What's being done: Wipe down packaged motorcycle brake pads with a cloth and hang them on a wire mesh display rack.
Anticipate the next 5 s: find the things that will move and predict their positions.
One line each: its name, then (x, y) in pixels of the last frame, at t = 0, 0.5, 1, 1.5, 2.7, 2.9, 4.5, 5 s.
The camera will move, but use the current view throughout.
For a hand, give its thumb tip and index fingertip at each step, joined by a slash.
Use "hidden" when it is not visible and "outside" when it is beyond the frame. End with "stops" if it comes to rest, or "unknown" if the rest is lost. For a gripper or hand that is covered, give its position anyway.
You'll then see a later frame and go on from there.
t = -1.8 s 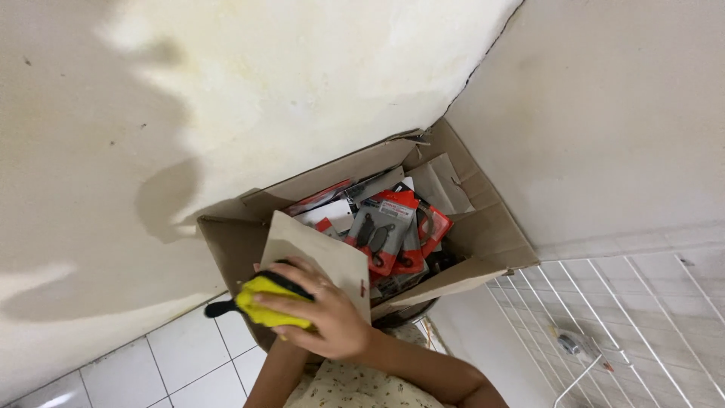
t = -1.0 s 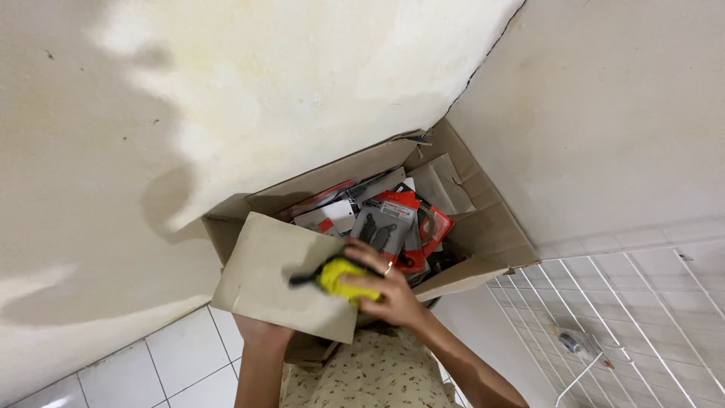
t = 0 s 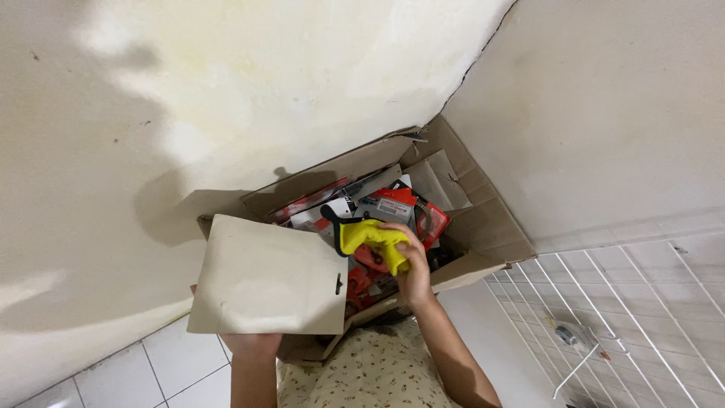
yellow and black cloth: (369, 239) (348, 281) (376, 279) (358, 256) (359, 260) (366, 265) (423, 296) (423, 296)
red and grey brake pad package: (272, 278) (280, 275) (275, 276) (298, 285) (289, 283) (286, 282) (401, 327) (458, 392)
left hand: (200, 296)/(230, 257) (214, 289)/(242, 254) (205, 287)/(231, 253) (243, 281)/(276, 252) (235, 277)/(270, 248) (232, 283)/(264, 254) (417, 398)/(443, 364) (404, 385)/(405, 361)
right hand: (398, 247)/(381, 228) (352, 274)/(357, 237) (388, 270)/(390, 233) (368, 262)/(395, 213) (361, 281)/(366, 269) (375, 275)/(381, 253) (462, 369)/(414, 333) unknown

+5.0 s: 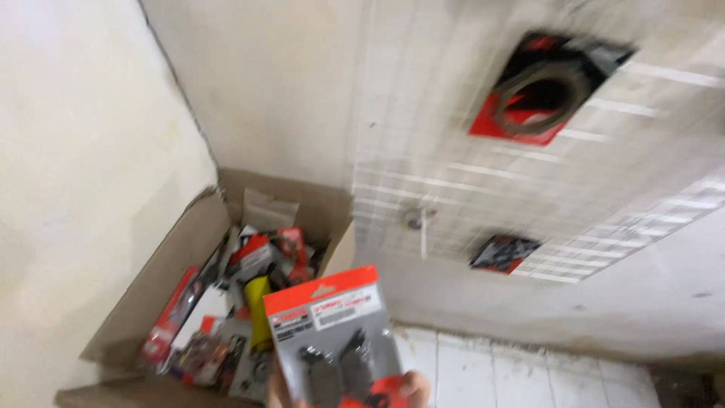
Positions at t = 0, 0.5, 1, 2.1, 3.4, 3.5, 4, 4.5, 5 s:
yellow and black cloth: (259, 308) (259, 308) (259, 308) (259, 308) (259, 308) (259, 308) (259, 308) (218, 282) (241, 238)
red and grey brake pad package: (334, 346) (387, 321) outside outside hidden hidden hidden hidden hidden

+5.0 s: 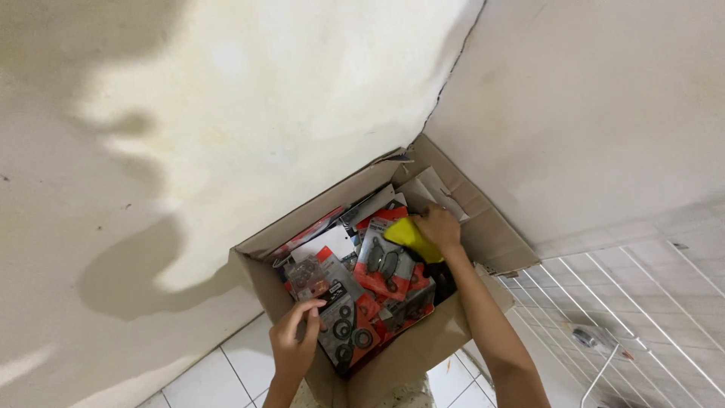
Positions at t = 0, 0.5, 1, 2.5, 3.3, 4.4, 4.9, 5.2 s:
yellow and black cloth: (411, 238) (404, 283) (453, 381) (337, 354) (340, 357) (332, 337) (356, 319) (357, 321)
red and grey brake pad package: (385, 261) (387, 244) (354, 351) (341, 284) (348, 284) (333, 289) (330, 297) (330, 296)
left hand: (316, 309)/(321, 302) (309, 305)/(316, 298) (271, 312)/(325, 302) (306, 323)/(344, 286) (307, 310)/(340, 289) (283, 302)/(322, 280) (280, 299)/(311, 279) (282, 300)/(317, 279)
right hand: (412, 221)/(419, 215) (399, 252)/(405, 247) (423, 325)/(425, 311) (359, 336)/(356, 295) (350, 309)/(359, 293) (346, 374)/(319, 332) (377, 317)/(388, 301) (358, 338)/(380, 277)

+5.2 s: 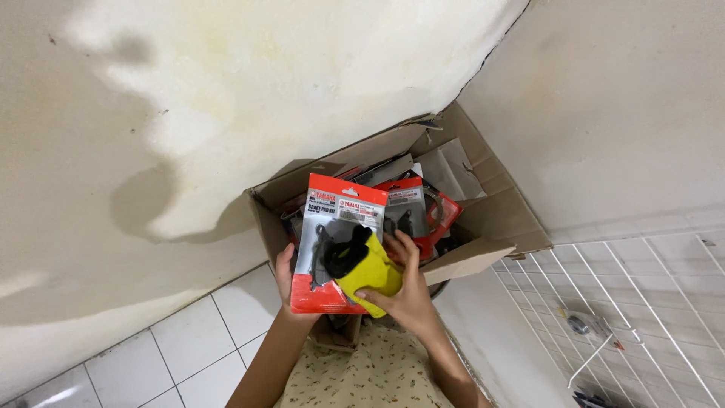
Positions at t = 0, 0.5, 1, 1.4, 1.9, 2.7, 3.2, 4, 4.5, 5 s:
yellow and black cloth: (364, 270) (466, 239) (365, 305) (368, 295) (338, 338) (350, 360) (353, 362) (345, 288) (345, 297) (333, 295)
red and grey brake pad package: (339, 245) (331, 245) (322, 240) (318, 239) (321, 233) (303, 236) (310, 238) (350, 254) (328, 256) (350, 257)
left hand: (290, 241)/(327, 228) (291, 236)/(325, 223) (287, 235)/(322, 224) (273, 243)/(312, 224) (268, 251)/(339, 208) (269, 268)/(329, 200) (274, 249)/(337, 202) (318, 277)/(353, 254) (258, 262)/(322, 228) (302, 278)/(332, 241)
right hand: (360, 290)/(389, 237) (431, 256)/(449, 233) (354, 294)/(366, 267) (353, 291)/(369, 259) (335, 309)/(341, 293) (337, 329)/(342, 318) (336, 338)/(343, 322) (337, 277)/(347, 255) (351, 289)/(352, 254) (327, 297)/(332, 247)

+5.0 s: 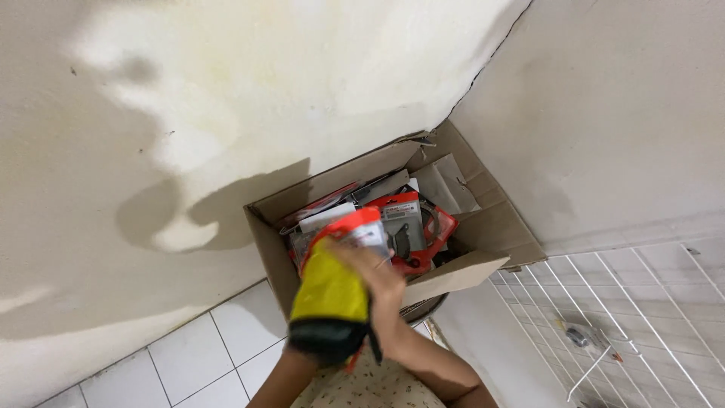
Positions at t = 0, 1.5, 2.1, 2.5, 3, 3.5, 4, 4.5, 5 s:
yellow and black cloth: (330, 304) (353, 305) (379, 258) (281, 287) (323, 244) (302, 328) (327, 336) (342, 268) (358, 304)
red and grey brake pad package: (346, 266) (322, 274) (329, 280) (332, 255) (319, 284) (293, 250) (284, 262) (312, 272) (289, 266)
left hand: (299, 289)/(327, 251) (248, 276)/(300, 238) (284, 287)/(335, 250) (267, 294)/(308, 255) (269, 299)/(289, 262) (313, 294)/(317, 259) (276, 298)/(299, 236) (250, 278)/(296, 239) (203, 258)/(257, 210)
right hand: (323, 306)/(328, 257) (351, 284)/(333, 265) (368, 278)/(374, 233) (308, 288)/(311, 244) (318, 256)/(319, 220) (309, 334)/(303, 291) (327, 323)/(327, 294) (345, 273)/(344, 248) (365, 311)/(361, 281)

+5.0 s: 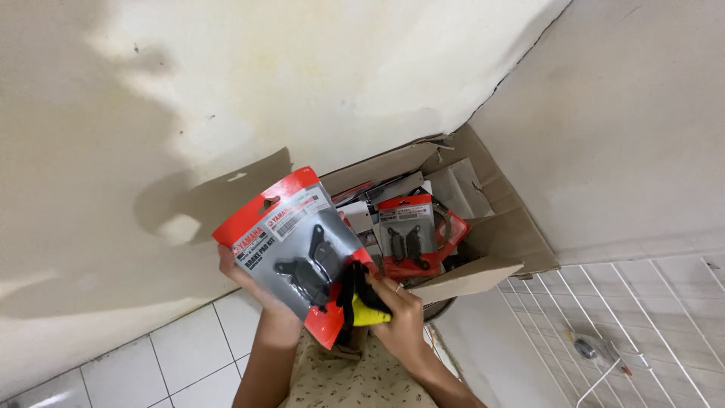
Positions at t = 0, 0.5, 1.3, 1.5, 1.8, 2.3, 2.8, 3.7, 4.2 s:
yellow and black cloth: (362, 300) (333, 333) (348, 267) (356, 268) (377, 247) (376, 295) (358, 325) (343, 287) (344, 284)
red and grey brake pad package: (298, 257) (344, 255) (362, 268) (363, 272) (320, 261) (294, 251) (314, 232) (300, 253) (324, 252)
left hand: (215, 245)/(269, 201) (272, 272)/(328, 235) (317, 290)/(346, 258) (323, 295)/(351, 264) (277, 268)/(298, 226) (211, 274)/(253, 195) (266, 240)/(321, 204) (236, 302)/(295, 253) (304, 325)/(333, 283)
right hand: (369, 307)/(366, 277) (334, 322)/(329, 298) (337, 266)/(352, 231) (344, 261)/(354, 232) (371, 244)/(379, 219) (366, 280)/(372, 261) (350, 312)/(355, 286) (327, 296)/(322, 260) (331, 284)/(339, 253)

